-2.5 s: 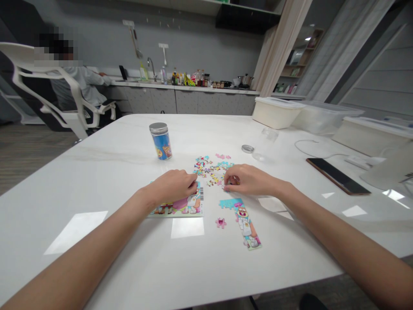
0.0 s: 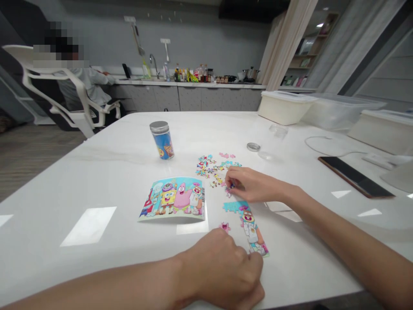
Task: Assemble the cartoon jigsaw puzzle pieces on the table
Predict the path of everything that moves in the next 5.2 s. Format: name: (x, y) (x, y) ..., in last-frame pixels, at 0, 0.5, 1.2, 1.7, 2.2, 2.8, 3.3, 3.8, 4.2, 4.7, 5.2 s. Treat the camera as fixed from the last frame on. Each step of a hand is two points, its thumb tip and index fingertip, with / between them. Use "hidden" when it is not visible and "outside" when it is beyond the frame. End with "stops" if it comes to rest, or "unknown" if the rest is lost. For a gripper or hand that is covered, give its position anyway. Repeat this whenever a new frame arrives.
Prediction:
pink puzzle piece with cartoon eyes: (228, 195) (228, 195) (226, 194) (231, 213) (230, 213) (230, 214) (229, 214) (229, 214) (230, 214) (231, 218) (231, 218)
left hand: (260, 284)/(243, 271) (259, 275)/(242, 262) (255, 275)/(241, 263) (245, 254)/(240, 244) (239, 249)/(235, 220) (238, 249)/(234, 219) (235, 248)/(232, 217) (233, 249)/(232, 217) (233, 246)/(230, 218) (220, 238)/(217, 228) (220, 227)/(218, 229)
right hand: (233, 190)/(230, 191) (232, 192)/(230, 194) (232, 193)/(232, 192) (233, 208)/(231, 210) (232, 209)/(228, 212) (234, 211)/(231, 210) (235, 211)/(228, 207) (235, 212)/(226, 207) stops

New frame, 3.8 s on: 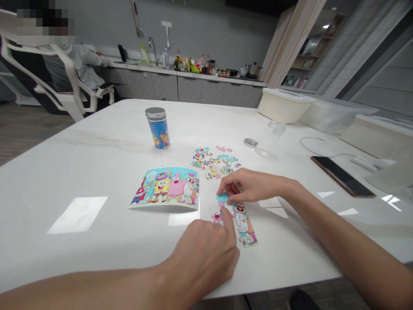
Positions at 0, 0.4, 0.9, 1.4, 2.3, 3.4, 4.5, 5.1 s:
pink puzzle piece with cartoon mouth: (217, 217) (217, 217) (217, 217) (220, 219) (226, 219) (226, 217) (226, 222) (227, 223)
left hand: (224, 238)/(224, 209) (224, 235)/(223, 210) (212, 227)/(209, 218) (212, 217)/(210, 219) (216, 216)/(216, 221) (215, 216)/(214, 221) (217, 221)/(217, 222) (223, 227)/(216, 215)

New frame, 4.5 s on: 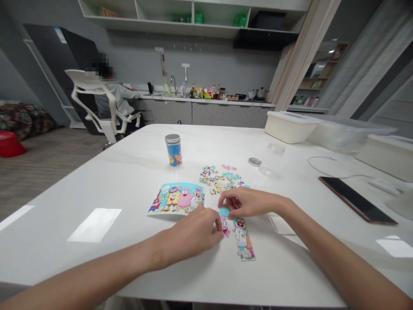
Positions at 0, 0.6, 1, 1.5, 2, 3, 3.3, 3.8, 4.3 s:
left hand: (219, 232)/(220, 234) (224, 239)/(219, 228) (220, 234)/(218, 229) (218, 237)/(216, 231) (218, 230)/(215, 229) (211, 229)/(209, 234) (209, 227)/(213, 222) (213, 227)/(212, 216) (214, 226)/(211, 217)
right hand: (230, 219)/(221, 211) (230, 218)/(220, 211) (231, 218)/(220, 210) (230, 212)/(220, 207) (229, 215)/(220, 209) (231, 203)/(223, 205) (230, 201)/(223, 204) (240, 177)/(235, 176) (235, 183)/(236, 176)

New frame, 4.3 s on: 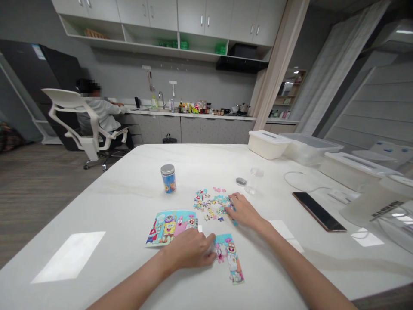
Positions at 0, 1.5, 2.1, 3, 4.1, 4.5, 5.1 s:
plain pink puzzle piece: (219, 190) (219, 190) (220, 192) (222, 220) (222, 222) (222, 222) (222, 225)
left hand: (210, 253)/(207, 243) (213, 241)/(209, 239) (211, 239)/(208, 239) (219, 260)/(215, 253) (218, 258)/(211, 245) (214, 257)/(213, 249) (214, 251)/(211, 244)
right hand: (226, 206)/(226, 199) (220, 191)/(219, 188) (220, 193)/(219, 192) (221, 223)/(217, 221) (222, 226)/(219, 219) stops

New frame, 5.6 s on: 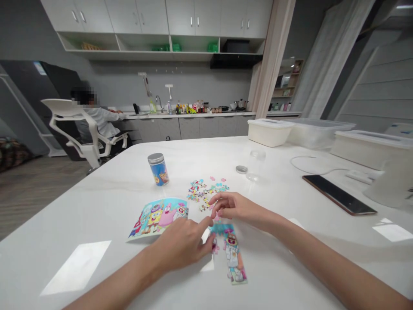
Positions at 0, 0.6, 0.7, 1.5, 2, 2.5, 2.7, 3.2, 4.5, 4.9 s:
plain pink puzzle piece: (216, 216) (215, 216) (215, 215) (222, 223) (224, 229) (222, 230) (223, 225) (223, 224) (243, 197) (242, 196)
left hand: (210, 238)/(209, 228) (212, 234)/(209, 221) (211, 234)/(209, 221) (211, 241)/(203, 246) (206, 241)/(196, 246) (210, 268)/(201, 273) (210, 274)/(201, 277) (210, 275)/(200, 280) stops
right hand: (218, 219)/(210, 209) (216, 222)/(211, 213) (216, 223)/(211, 214) (218, 222)/(219, 220) (221, 225)/(219, 222) (220, 231)/(219, 226) (220, 226)/(219, 220) (222, 226)/(219, 216) (244, 197)/(237, 192) (246, 194)/(239, 193)

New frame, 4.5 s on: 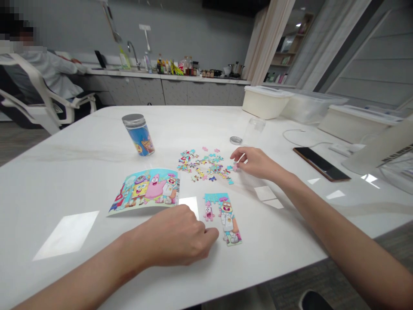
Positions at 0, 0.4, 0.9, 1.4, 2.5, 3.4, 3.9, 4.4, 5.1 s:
left hand: (204, 237)/(196, 244) (204, 237)/(196, 244) (204, 236)/(196, 244) (203, 237)/(196, 243) (203, 238)/(196, 244) (185, 195)/(182, 201) (176, 180)/(176, 171) (172, 176)/(171, 167) (178, 173)/(175, 166)
right hand: (238, 166)/(231, 162) (240, 164)/(232, 162) (233, 164)/(230, 163) (233, 165)/(229, 168) (234, 165)/(231, 166) (229, 166)/(225, 168) (221, 176)/(212, 176) (223, 171)/(217, 172) (223, 170)/(218, 172)

